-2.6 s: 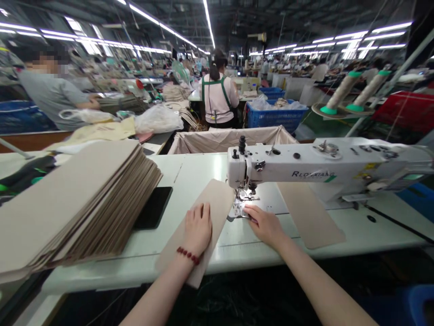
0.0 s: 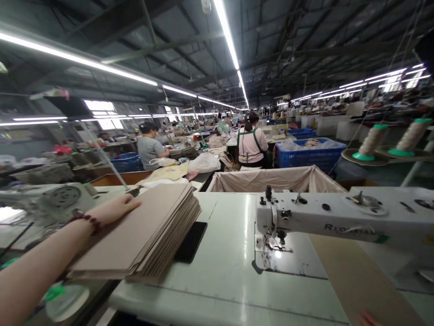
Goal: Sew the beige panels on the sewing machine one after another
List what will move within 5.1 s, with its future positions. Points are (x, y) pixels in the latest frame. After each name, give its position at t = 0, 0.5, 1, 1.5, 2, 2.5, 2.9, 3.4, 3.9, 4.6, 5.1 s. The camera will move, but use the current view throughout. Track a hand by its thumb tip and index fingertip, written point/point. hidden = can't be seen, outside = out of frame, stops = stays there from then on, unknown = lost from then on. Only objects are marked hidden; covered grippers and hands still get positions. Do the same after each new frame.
beige panel: (134, 226) (163, 210) stops
beige panel: hidden hidden (241, 282) (251, 280) (252, 277) (250, 270) (249, 260) (250, 248) (250, 234) (249, 220) (249, 216)
left hand: (148, 189)/(132, 202) (252, 299)/(263, 270) (234, 287)/(243, 268) (250, 270)/(260, 254) (250, 270)/(258, 252) (251, 272)/(259, 255) (251, 272)/(260, 257) (251, 272)/(261, 259) (252, 273)/(260, 259) (258, 262)/(262, 245) (259, 257)/(260, 239)

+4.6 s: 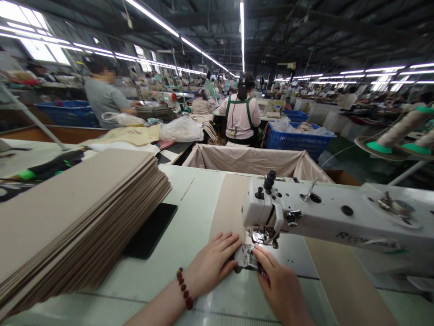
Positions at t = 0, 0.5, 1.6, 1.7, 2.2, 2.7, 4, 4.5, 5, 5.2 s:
beige panel: (231, 208) (232, 203) (231, 202) (227, 211) (197, 294) (199, 302) hidden hidden (79, 194) (79, 194)
beige panel: (348, 285) (348, 285) (348, 285) (348, 285) (348, 285) (348, 285) hidden hidden (227, 315) (214, 297)
small dark thread snips: hidden hidden (261, 267) (261, 268) outside outside hidden hidden hidden hidden
left hand: (237, 263)/(244, 241) (238, 256)/(243, 234) (238, 252)/(241, 228) (233, 241)/(236, 226) (183, 317)/(206, 294) outside unknown
right hand: (268, 271)/(253, 250) (267, 271)/(253, 250) (265, 273)/(254, 252) (264, 272)/(253, 252) outside outside unknown

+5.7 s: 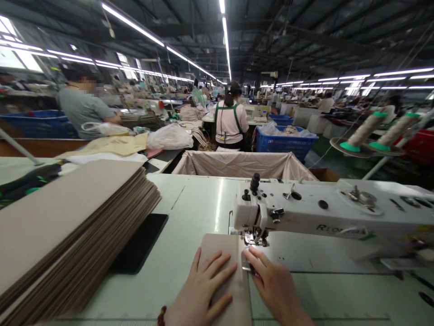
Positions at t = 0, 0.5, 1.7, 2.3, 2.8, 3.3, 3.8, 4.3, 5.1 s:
beige panel: (222, 285) (223, 285) (221, 264) (222, 241) (222, 224) (222, 211) (223, 209) (223, 209) (217, 228)
left hand: (228, 293)/(238, 266) (227, 292)/(238, 264) (223, 284)/(236, 266) (220, 303)/(232, 277) (228, 287)/(238, 261) (232, 264)/(237, 240) (234, 258)/(238, 235) (233, 258)/(238, 235) (226, 246)/(226, 230)

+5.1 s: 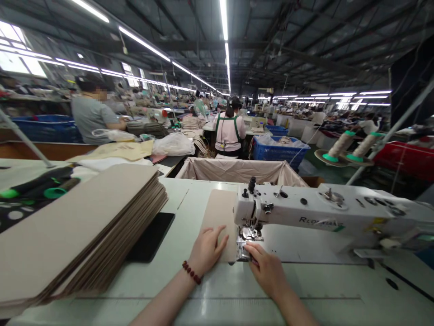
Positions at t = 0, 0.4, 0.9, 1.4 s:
beige panel: (219, 224) (202, 291) (205, 304) (213, 306)
small dark thread snips: (252, 259) (270, 276) outside outside
left hand: (227, 238)/(227, 226) (199, 304)/(213, 277) outside/(268, 303) outside
right hand: (255, 260)/(244, 247) (272, 279)/(262, 268) outside outside

